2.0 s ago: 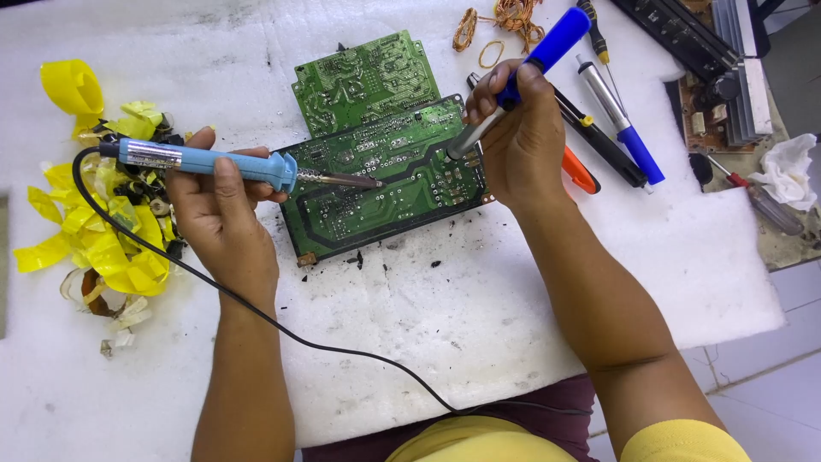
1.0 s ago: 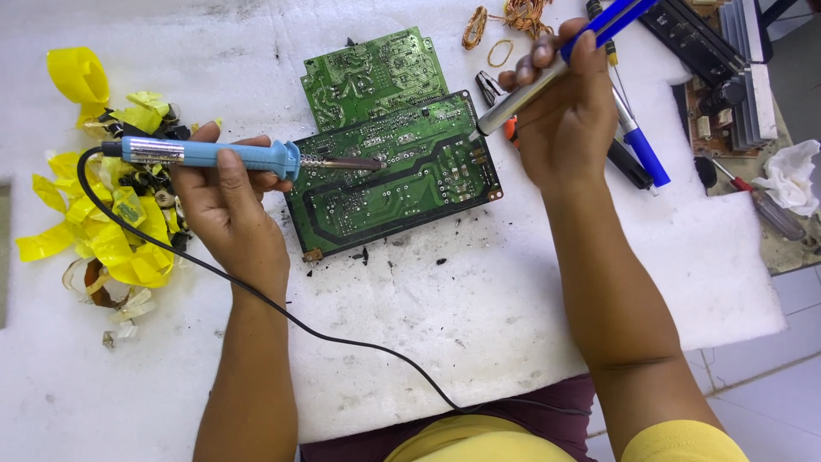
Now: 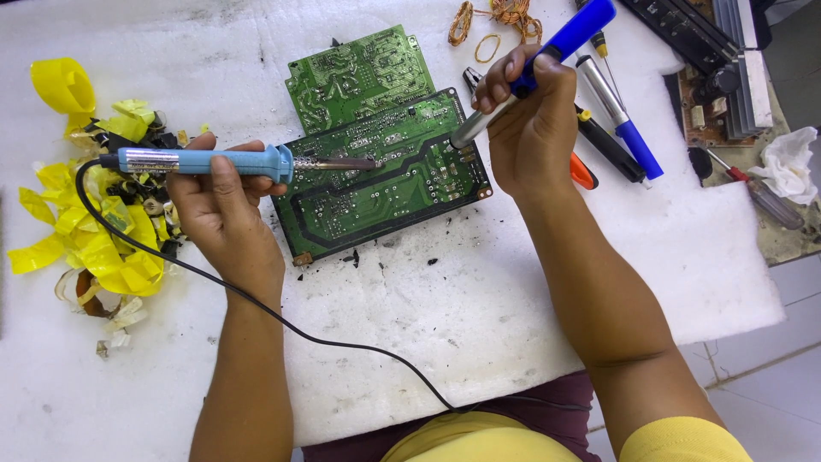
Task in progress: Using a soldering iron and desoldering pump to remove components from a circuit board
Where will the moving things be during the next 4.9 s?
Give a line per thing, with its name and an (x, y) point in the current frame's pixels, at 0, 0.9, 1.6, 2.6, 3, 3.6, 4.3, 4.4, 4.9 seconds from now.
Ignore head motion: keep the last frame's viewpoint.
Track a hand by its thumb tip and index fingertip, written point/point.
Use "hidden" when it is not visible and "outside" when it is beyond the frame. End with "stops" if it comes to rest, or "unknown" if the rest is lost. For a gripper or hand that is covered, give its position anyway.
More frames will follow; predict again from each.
light blue soldering iron: (241, 163) (236, 162) (150, 162) (209, 159) (210, 160) (200, 160) (204, 160) stops
blue and silver desoldering pump with a long plunger guard: (527, 80) (526, 55) (545, 65) (476, 72) (454, 82) (552, 55) (530, 68) (527, 66) (485, 70)
left hand: (217, 161)/(210, 143) (214, 161)/(205, 142) (114, 162)/(115, 146) (183, 153)/(179, 138) (184, 154)/(180, 139) (172, 156)/(167, 137) (180, 156)/(172, 139) stops
right hand: (536, 61)/(515, 79) (526, 44)/(514, 33) (596, 33)/(539, 60) (487, 57)/(458, 67) (425, 92)/(424, 73) (665, 47)/(544, 57) (540, 47)/(522, 67) (539, 46)/(520, 64) (503, 55)/(473, 69)

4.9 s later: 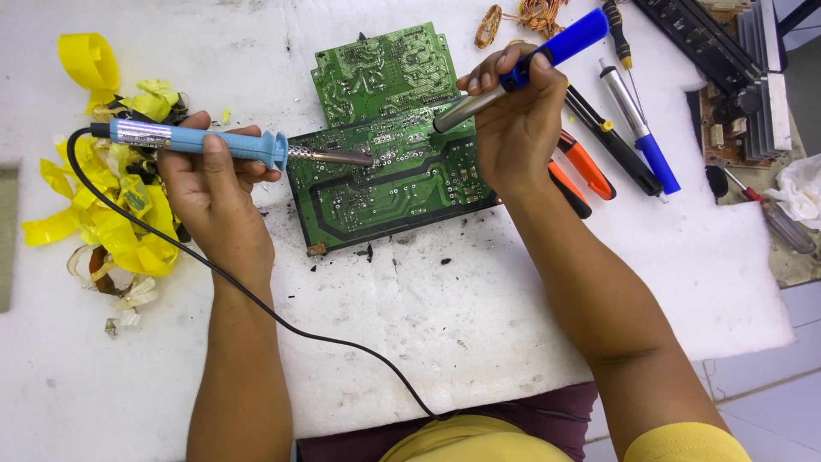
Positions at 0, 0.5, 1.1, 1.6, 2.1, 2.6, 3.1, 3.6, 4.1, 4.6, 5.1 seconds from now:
light blue soldering iron: (233, 145) (233, 145) (239, 145) (212, 144) (206, 143) (212, 143) (223, 142) stops
blue and silver desoldering pump with a long plunger guard: (517, 74) (510, 76) (494, 74) (573, 39) (582, 68) (561, 73) (445, 68) (436, 80) (419, 77) (500, 48) (465, 66)
left hand: (210, 138)/(204, 122) (211, 139)/(206, 122) (215, 140)/(210, 123) (185, 140)/(180, 121) (179, 139)/(175, 120) (185, 138)/(180, 119) (198, 137)/(195, 119) (201, 134)/(193, 117) (211, 134)/(191, 117) stops
right hand: (536, 60)/(504, 72) (528, 65)/(495, 77) (482, 72)/(468, 62) (609, 18)/outside (681, 56)/(569, 77) (569, 50)/(550, 70) (453, 45)/(427, 68) (450, 57)/(417, 77) (406, 81)/(393, 71) (601, 20)/(488, 54) (473, 41)/(454, 60)

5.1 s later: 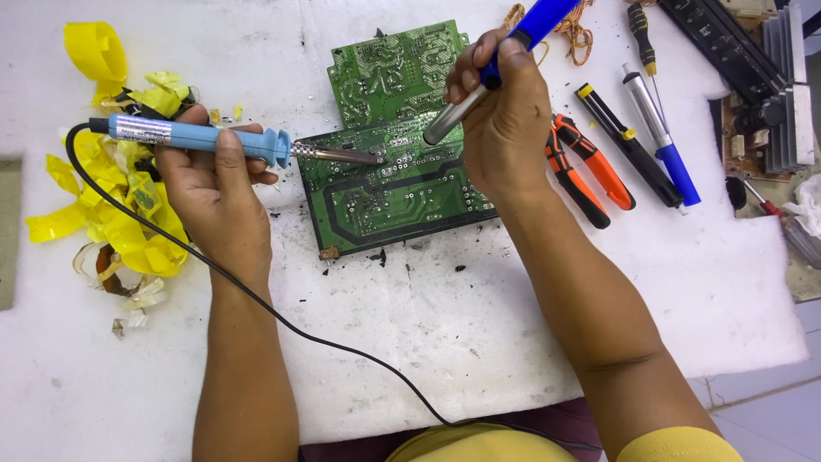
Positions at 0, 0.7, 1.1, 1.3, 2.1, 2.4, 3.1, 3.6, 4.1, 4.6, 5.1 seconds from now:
light blue soldering iron: (236, 142) (233, 143) (230, 142) (226, 144) (214, 143) (204, 143) stops
blue and silver desoldering pump with a long plunger guard: (495, 71) (458, 87) (447, 88) (435, 90) (498, 90) (468, 93) (438, 101) (425, 98) (457, 73) (503, 84) (485, 91)
left hand: (224, 135)/(202, 116) (208, 136)/(201, 116) (205, 135)/(195, 113) (200, 137)/(192, 116) (185, 137)/(176, 117) (175, 137)/(167, 114) stops
right hand: (506, 45)/(484, 64) (470, 66)/(442, 82) (444, 86)/(420, 80) (419, 98)/(406, 68) (593, 58)/(483, 105) (483, 66)/(455, 91) (444, 84)/(424, 101) (405, 105)/(393, 89) (454, 66)/(435, 44) (592, 40)/(483, 94) (561, 66)/(464, 106)

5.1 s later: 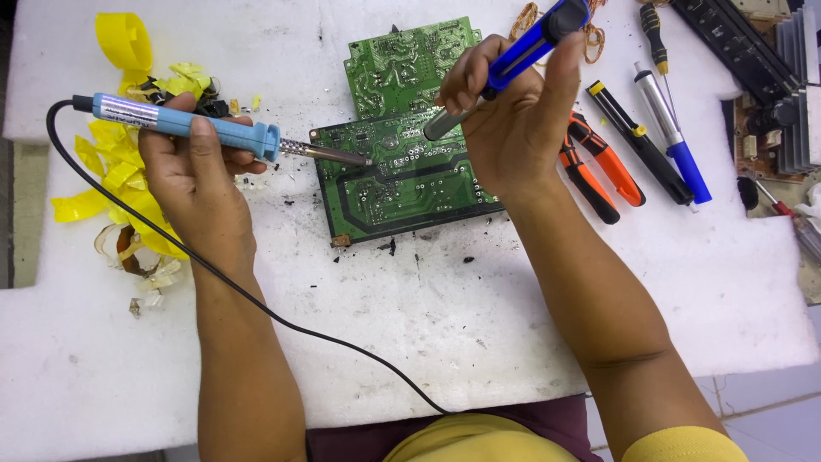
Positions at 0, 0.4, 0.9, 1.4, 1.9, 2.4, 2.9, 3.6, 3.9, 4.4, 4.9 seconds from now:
light blue soldering iron: (223, 133) (226, 134) (237, 134) (239, 134) (237, 133) (241, 133) (252, 134) (230, 133) stops
blue and silver desoldering pump with a long plunger guard: (498, 77) (496, 76) (462, 86) (450, 87) (453, 73) (588, 17) (591, 40) (456, 94) (452, 96) (429, 94) (518, 63)
left hand: (194, 122)/(189, 102) (199, 121)/(193, 103) (210, 122)/(205, 100) (213, 120)/(208, 101) (211, 122)/(205, 102) (215, 122)/(211, 102) (227, 122)/(222, 102) (205, 123)/(196, 101) stops
right hand: (573, 52)/(477, 93) (509, 46)/(480, 78) (460, 66)/(442, 90) (445, 80)/(424, 87) (439, 76)/(431, 41) outside outside/(578, 39) (455, 81)/(433, 101) (450, 84)/(427, 102) (411, 111)/(397, 94) (621, 44)/(499, 70)

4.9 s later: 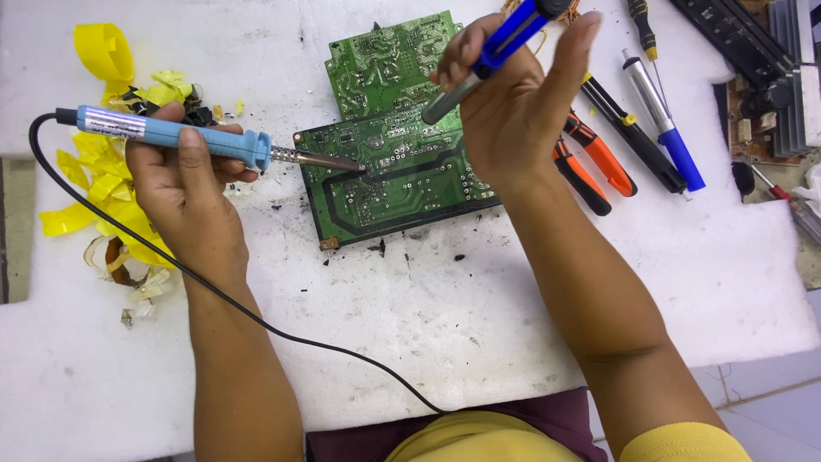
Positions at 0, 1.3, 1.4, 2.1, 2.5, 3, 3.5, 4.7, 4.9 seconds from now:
light blue soldering iron: (212, 141) (219, 143) (219, 144) (219, 143) (234, 143) (273, 148) (287, 146) stops
blue and silver desoldering pump with a long plunger guard: (490, 58) (428, 96) (428, 96) (410, 88) (584, 14) (594, 89) (559, 110) (535, 116) (531, 111)
left hand: (185, 133)/(178, 111) (192, 131)/(190, 110) (191, 132)/(189, 110) (192, 130)/(187, 110) (207, 131)/(206, 111) (254, 135)/(253, 114) (267, 136)/(264, 114) stops
right hand: (592, 34)/(472, 66) (429, 77)/(407, 99) (427, 79)/(405, 99) (395, 102)/(381, 83) outside (650, 58)/(577, 98) (565, 93)/(540, 115) (545, 106)/(509, 122) (531, 113)/(500, 113)

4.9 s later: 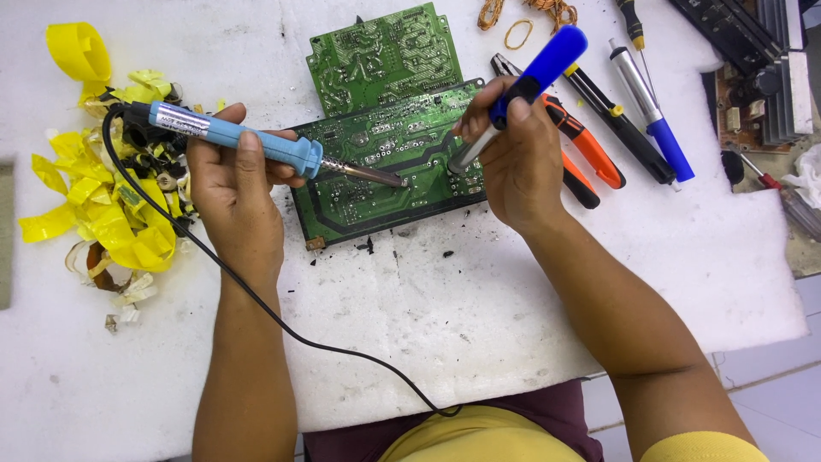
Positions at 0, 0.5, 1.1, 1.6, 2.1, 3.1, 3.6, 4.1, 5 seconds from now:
blue and silver desoldering pump with a long plunger guard: (512, 104) (519, 85) (592, 75) (550, 95) (536, 95) (585, 68) (562, 84) (542, 97) (508, 91)
right hand: (511, 106)/(482, 106) (513, 86)/(493, 66) (669, 42)/(579, 79) (558, 76)/(538, 97) (547, 79)/(518, 96) (703, 58)/(571, 71) (574, 62)/(547, 90) (546, 82)/(526, 104) (492, 109)/(475, 89)

